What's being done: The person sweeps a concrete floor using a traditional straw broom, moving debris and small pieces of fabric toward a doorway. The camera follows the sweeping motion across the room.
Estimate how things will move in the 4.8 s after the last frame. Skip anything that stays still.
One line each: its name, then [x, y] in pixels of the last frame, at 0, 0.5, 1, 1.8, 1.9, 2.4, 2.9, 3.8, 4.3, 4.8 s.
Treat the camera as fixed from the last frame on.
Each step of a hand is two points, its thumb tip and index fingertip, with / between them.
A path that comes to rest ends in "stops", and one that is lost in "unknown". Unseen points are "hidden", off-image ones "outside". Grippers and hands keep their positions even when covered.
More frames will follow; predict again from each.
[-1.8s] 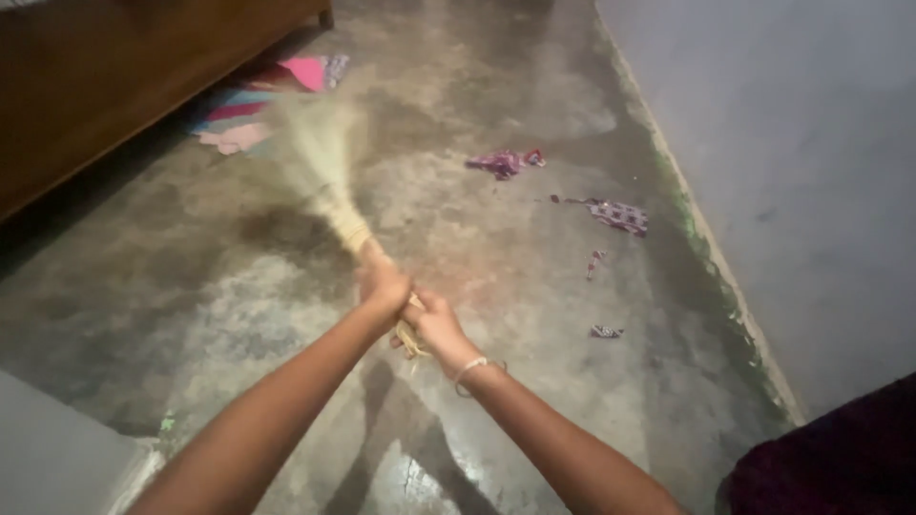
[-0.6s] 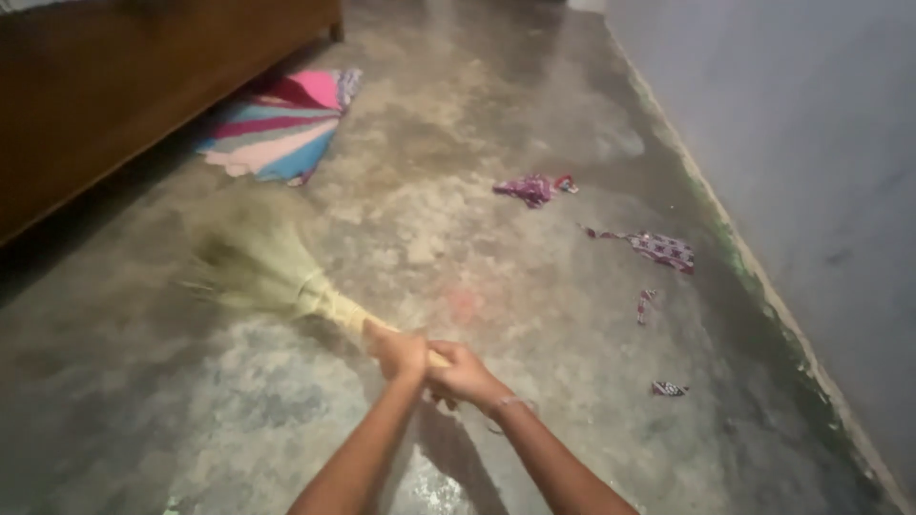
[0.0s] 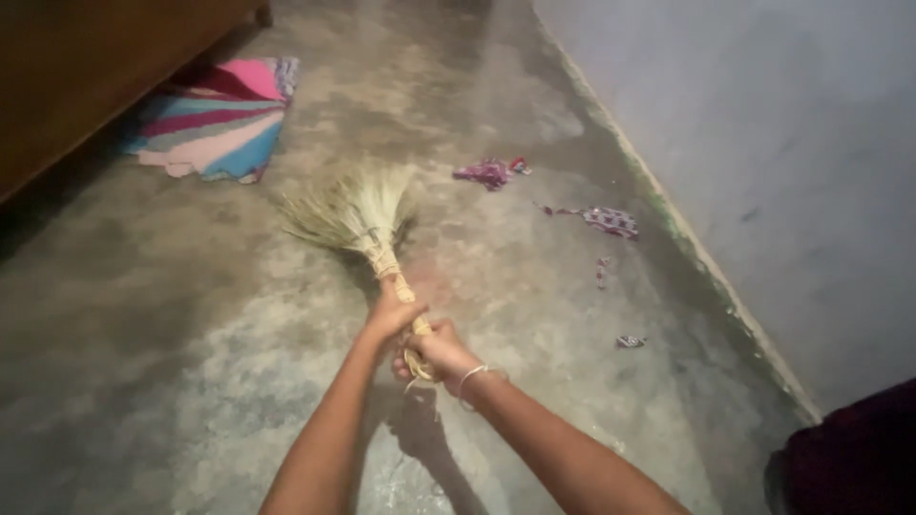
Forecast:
straw broom: [375, 250] [374, 244] [244, 234] [238, 218] [223, 242] [308, 163] [253, 215] [225, 221] [250, 200] [313, 215]
left hand: [425, 304]/[392, 271] [409, 307]/[388, 273] [337, 270]/[302, 264] [308, 260]/[278, 260] [302, 262]/[267, 272] [342, 208]/[325, 192] [343, 243]/[305, 239] [307, 243]/[269, 252] [319, 238]/[268, 224] [408, 245]/[365, 233]
right hand: [405, 340]/[401, 339] [376, 314]/[383, 303] [330, 294]/[319, 284] [315, 282]/[301, 273] [312, 271]/[298, 272] [331, 221]/[320, 220] [344, 245]/[334, 250] [317, 246]/[307, 253] [316, 251]/[312, 259] [421, 262]/[416, 272]

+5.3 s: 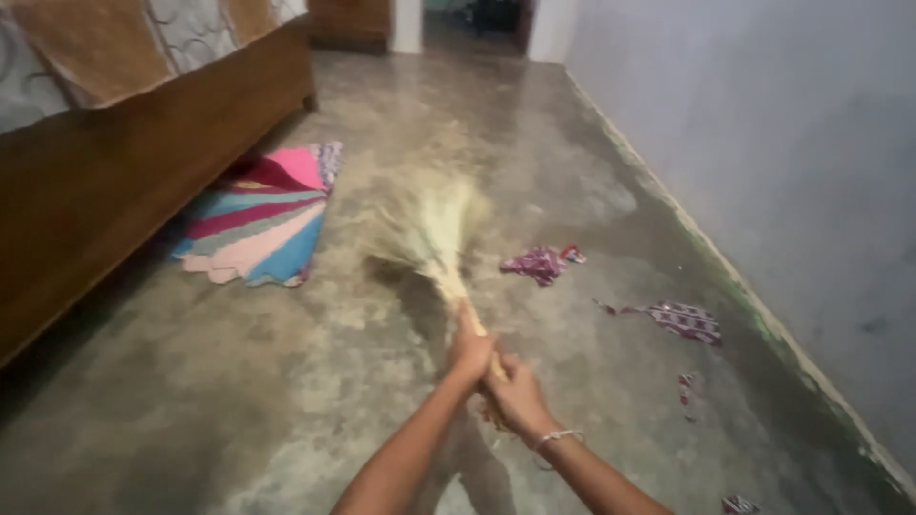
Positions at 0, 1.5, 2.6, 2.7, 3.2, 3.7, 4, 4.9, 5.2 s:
straw broom: [447, 272] [493, 239] [597, 279] [574, 290] [542, 241] [604, 319] [515, 275] [480, 272] [521, 218]
crumpled magenta patterned cloth: [537, 265] [546, 204] [527, 187] [527, 187] [527, 187] [527, 187] [527, 187] [527, 187] [505, 187]
left hand: [496, 336]/[458, 305] [531, 283]/[504, 265] [543, 329]/[543, 312] [525, 333]/[526, 334] [524, 304]/[529, 303] [541, 337]/[549, 318] [493, 313]/[496, 303] [444, 341]/[456, 319] [510, 305]/[507, 277]
right hand: [479, 368]/[477, 373] [527, 303]/[523, 295] [503, 315]/[525, 321] [498, 321]/[511, 330] [496, 325]/[532, 308] [485, 335]/[513, 343] [465, 321]/[483, 328] [423, 331]/[451, 323] [478, 320]/[518, 304]

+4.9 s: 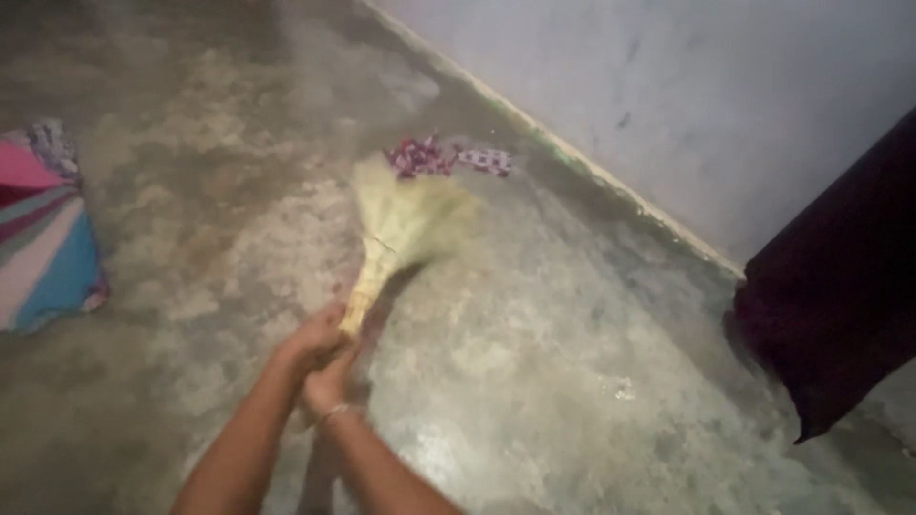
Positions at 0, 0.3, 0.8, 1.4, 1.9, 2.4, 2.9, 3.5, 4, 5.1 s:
straw broom: [384, 250] [420, 182] [553, 263] [552, 222] [501, 239] [568, 253] [482, 195] [490, 201] [509, 210] [501, 156]
crumpled magenta patterned cloth: [418, 157] [368, 161] [348, 158] stops
purple and white checked cloth: [485, 160] [485, 160] [485, 160] [485, 160] [468, 179] [394, 147] stops
left hand: [352, 338]/[365, 307] [423, 285]/[416, 251] [484, 319]/[494, 292] [498, 310]/[501, 273] [514, 297]/[522, 294] [516, 331]/[526, 317] [485, 271]/[483, 254] [513, 252]/[508, 240] [476, 259]/[485, 261] [487, 236]/[496, 222]
right hand: [318, 337]/[356, 318] [380, 318]/[428, 287] [425, 306]/[456, 300] [448, 322]/[493, 303] [493, 326]/[497, 295] [480, 341]/[504, 323] [463, 291]/[482, 267] [495, 270]/[497, 251] [458, 270]/[466, 256] [462, 247]/[484, 229]

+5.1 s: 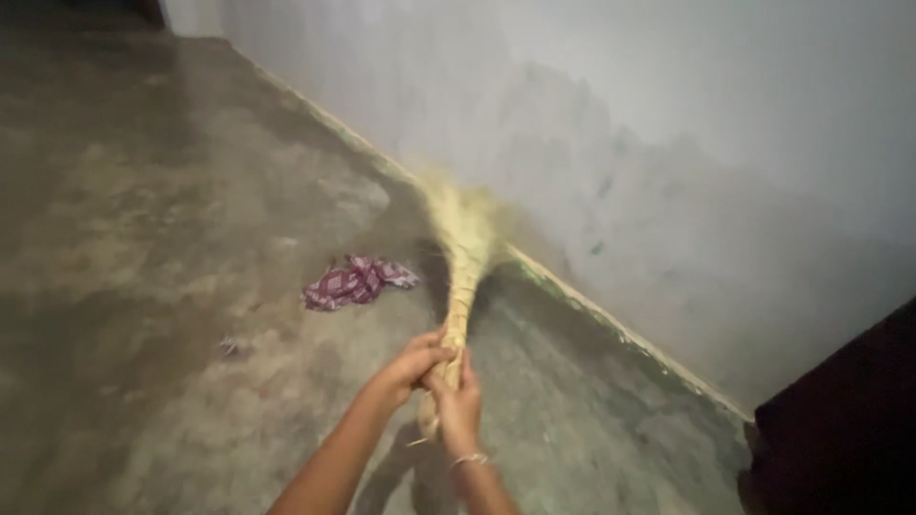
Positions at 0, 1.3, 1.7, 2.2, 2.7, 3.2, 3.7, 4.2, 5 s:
straw broom: [464, 272] [372, 314] [434, 310] [387, 315] [518, 337] [430, 293] [417, 311] [459, 338] [77, 388]
crumpled magenta patterned cloth: [341, 286] [346, 308] [284, 282] stops
left hand: [453, 355]/[459, 337] [334, 388]/[330, 374] [415, 404]/[417, 386] [406, 374]/[411, 365] [445, 388]/[454, 378] [426, 352]/[437, 357] [409, 386]/[420, 381] [468, 397]/[474, 397] [262, 387]/[235, 419]
right hand: [430, 374]/[450, 349] [311, 409]/[326, 383] [391, 431]/[418, 405] [398, 395]/[393, 383] [409, 367]/[426, 367] [418, 356]/[417, 348] [396, 394]/[406, 384] [451, 415]/[451, 404] [277, 409]/[273, 416]

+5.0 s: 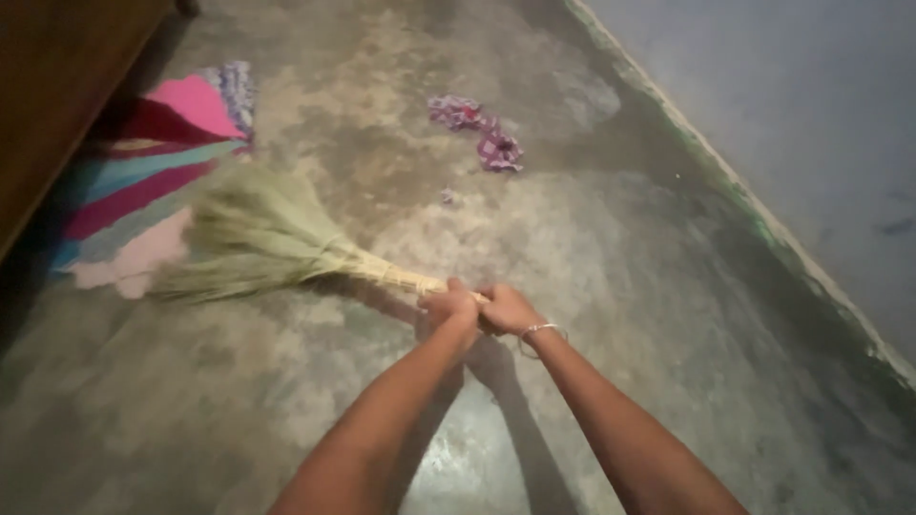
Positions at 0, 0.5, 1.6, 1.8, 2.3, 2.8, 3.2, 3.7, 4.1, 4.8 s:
straw broom: [318, 257] [460, 198] [449, 223] [419, 304] [522, 208] [569, 311] [587, 185] [485, 264] [544, 236] [500, 223]
crumpled magenta patterned cloth: [499, 150] [523, 164] [675, 159] stops
purple and white checked cloth: [455, 113] [455, 113] [455, 113] [455, 113] [455, 113] [455, 113] [455, 113] [455, 113] [616, 182] [599, 144]
left hand: [452, 279]/[428, 304] [505, 265]/[483, 269] [587, 307]/[558, 310] [595, 332]/[575, 339] [602, 279]/[582, 283] [751, 363]/[709, 376] [694, 281]/[675, 282] [608, 332]/[586, 338] [624, 324]/[597, 320] [548, 311]/[533, 299]
right hand: [472, 302]/[466, 307] [506, 287]/[500, 300] [603, 354]/[603, 321] [608, 365]/[606, 347] [607, 321]/[616, 314] [773, 421]/[774, 379] [694, 332]/[715, 315] [625, 370]/[632, 350] [622, 376]/[635, 352] [528, 345]/[546, 337]

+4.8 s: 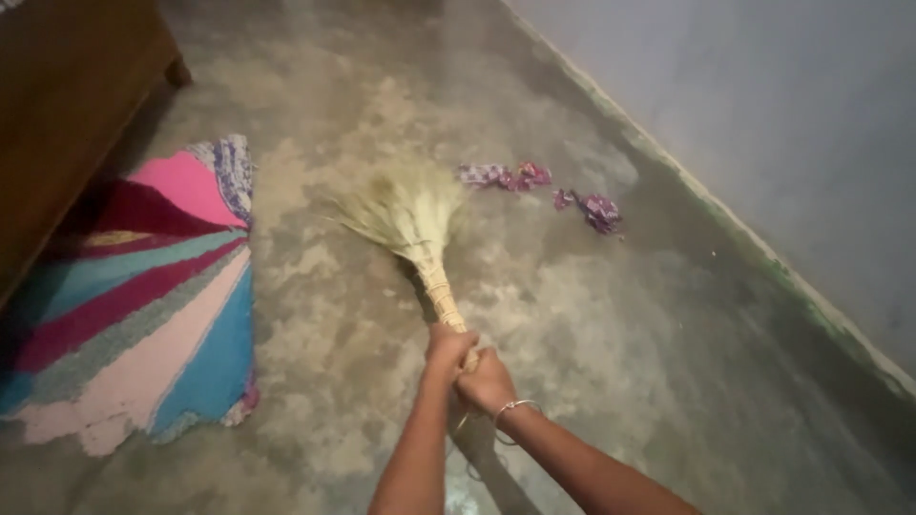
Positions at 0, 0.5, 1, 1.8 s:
straw broom: [422, 250] [286, 293] [371, 239] [373, 246]
purple and white checked cloth: [498, 176] [498, 176] [432, 170] [429, 149]
left hand: [476, 332]/[462, 323] [404, 339]/[348, 338] [417, 306]/[391, 288] [456, 308]/[410, 291]
right hand: [455, 369]/[474, 358] [402, 386]/[404, 350] [395, 332]/[403, 323] [454, 327]/[447, 325]

